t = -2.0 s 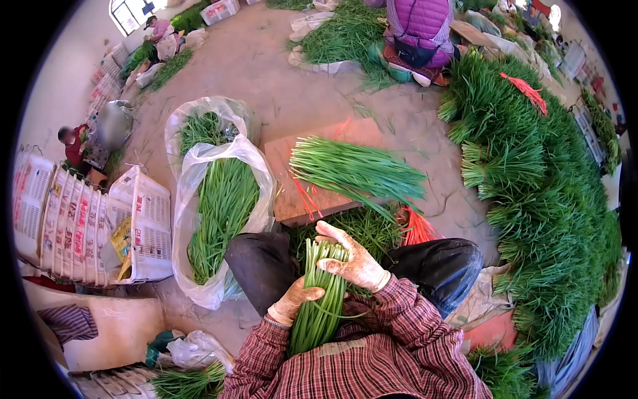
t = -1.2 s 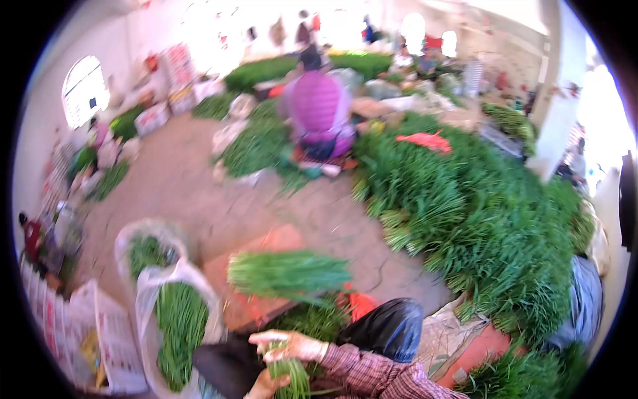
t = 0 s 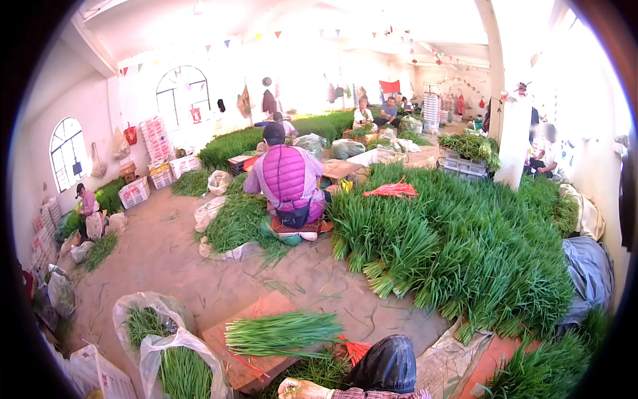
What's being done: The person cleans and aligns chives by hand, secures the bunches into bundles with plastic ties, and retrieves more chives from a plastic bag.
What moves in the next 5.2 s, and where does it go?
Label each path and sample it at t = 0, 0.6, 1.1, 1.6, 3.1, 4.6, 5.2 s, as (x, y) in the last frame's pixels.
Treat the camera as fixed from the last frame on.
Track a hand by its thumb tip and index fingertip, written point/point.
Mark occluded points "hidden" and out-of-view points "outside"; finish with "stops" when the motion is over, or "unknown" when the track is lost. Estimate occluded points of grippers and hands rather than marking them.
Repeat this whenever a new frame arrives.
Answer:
bunch of chives with pale stems: hidden hidden hidden (304, 387) (289, 388) (300, 382) (297, 383)
left hand: outside/(295, 395) outside/(294, 395) outside/(294, 397) outside (295, 389)/(297, 375) (270, 381)/(285, 369) (289, 382)/(282, 374)
right hand: (282, 395)/(278, 392) (287, 393)/(281, 396) (291, 393)/(286, 396) (287, 366)/(287, 365) (252, 340)/(247, 336) (312, 383)/(310, 367) (299, 393)/(306, 370)

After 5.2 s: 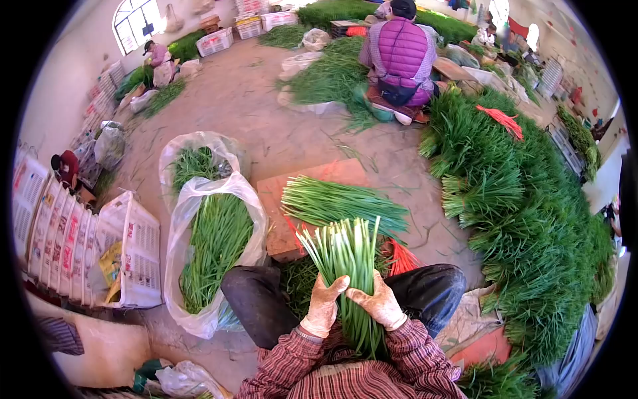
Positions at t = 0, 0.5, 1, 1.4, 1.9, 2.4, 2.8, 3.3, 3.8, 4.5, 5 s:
bunch of chives with pale stems: (352, 279) (351, 284) (355, 288) (367, 287) (378, 285) (377, 285) (370, 289) stops
left hand: (346, 277)/(339, 261) (347, 281)/(343, 267) (342, 274)/(348, 264) (356, 276)/(360, 262) (371, 267)/(347, 235) (368, 252)/(356, 244) (352, 246)/(345, 245) (356, 257)/(348, 239) (352, 253)/(349, 249) (344, 260)/(338, 260) (281, 268)/(285, 274)
right hand: (349, 293)/(365, 266) (359, 291)/(354, 274) (347, 312)/(355, 271) (354, 311)/(355, 281) (366, 303)/(365, 288) (358, 309)/(361, 286) (354, 314)/(357, 292) (354, 314)/(356, 294) (352, 315)/(354, 295) (353, 315)/(353, 297) (361, 312)/(360, 297)

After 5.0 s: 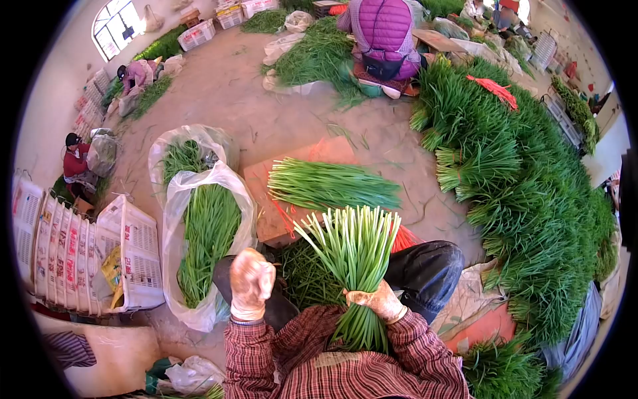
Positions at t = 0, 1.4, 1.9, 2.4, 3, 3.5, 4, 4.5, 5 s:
left hand: (259, 257)/(265, 262) (242, 227)/(243, 227) (322, 257)/(316, 232) (325, 257)/(320, 241) (224, 202)/(222, 201) (319, 256)/(307, 221) (331, 246)/(321, 230) (319, 224)/(311, 220) (278, 234)/(261, 213)
right hand: (350, 297)/(349, 280) (352, 304)/(346, 285) (346, 306)/(345, 285) (347, 306)/(346, 286) (354, 309)/(350, 286) (348, 309)/(345, 285) (349, 310)/(347, 288) (345, 313)/(343, 296) (346, 309)/(344, 288)

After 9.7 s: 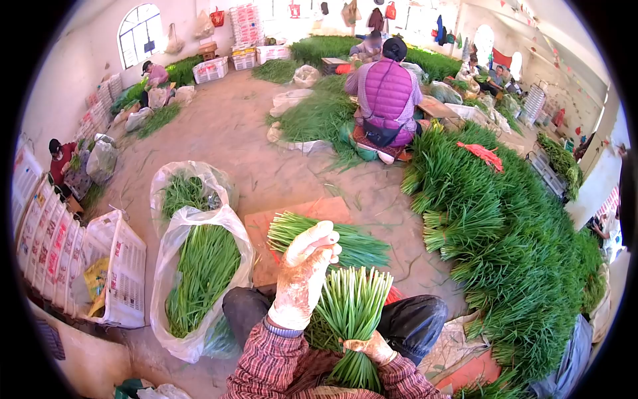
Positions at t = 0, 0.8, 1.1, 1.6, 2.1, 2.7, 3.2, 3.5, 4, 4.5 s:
bunch of chives with pale stems: (354, 323) (356, 312) (359, 308) (356, 313) (347, 317) (342, 317) (335, 320) (326, 307) (301, 233) (303, 237)
left hand: (326, 253)/(324, 226) (285, 255)/(293, 266) (300, 288)/(301, 265) (339, 313)/(339, 285) (341, 316)/(341, 296) (332, 309)/(336, 298) (331, 310)/(331, 299) (319, 293)/(318, 284) (297, 236)/(296, 233) (300, 243)/(301, 248)
right hand: (347, 345)/(344, 330) (349, 345)/(346, 329) (353, 337)/(350, 326) (343, 342)/(338, 327) (337, 343)/(336, 317) (343, 323)/(353, 298) (336, 321)/(342, 300) (320, 305)/(328, 288) (304, 238)/(306, 218) (311, 226)/(307, 212)

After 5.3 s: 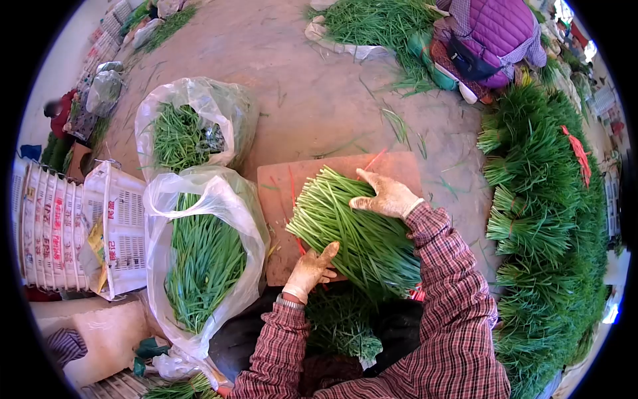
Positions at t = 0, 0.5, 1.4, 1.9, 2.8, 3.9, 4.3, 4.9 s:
bunch of chives with pale stems: (351, 227) (338, 226) (340, 233) (344, 235) (338, 232) stops
left hand: (335, 244)/(328, 251) (324, 231)/(332, 238) (327, 246)/(333, 246) (329, 245)/(332, 249) (330, 246)/(335, 248) (339, 249)/(338, 253) (341, 259)/(342, 245) (343, 249)/(343, 246)
right hand: (351, 204)/(362, 172) (338, 251)/(345, 192) (338, 245)/(346, 193) (343, 221)/(344, 184) (333, 213)/(331, 191) (324, 218)/(311, 217) (318, 216)/(314, 216) (315, 214)/(315, 210)

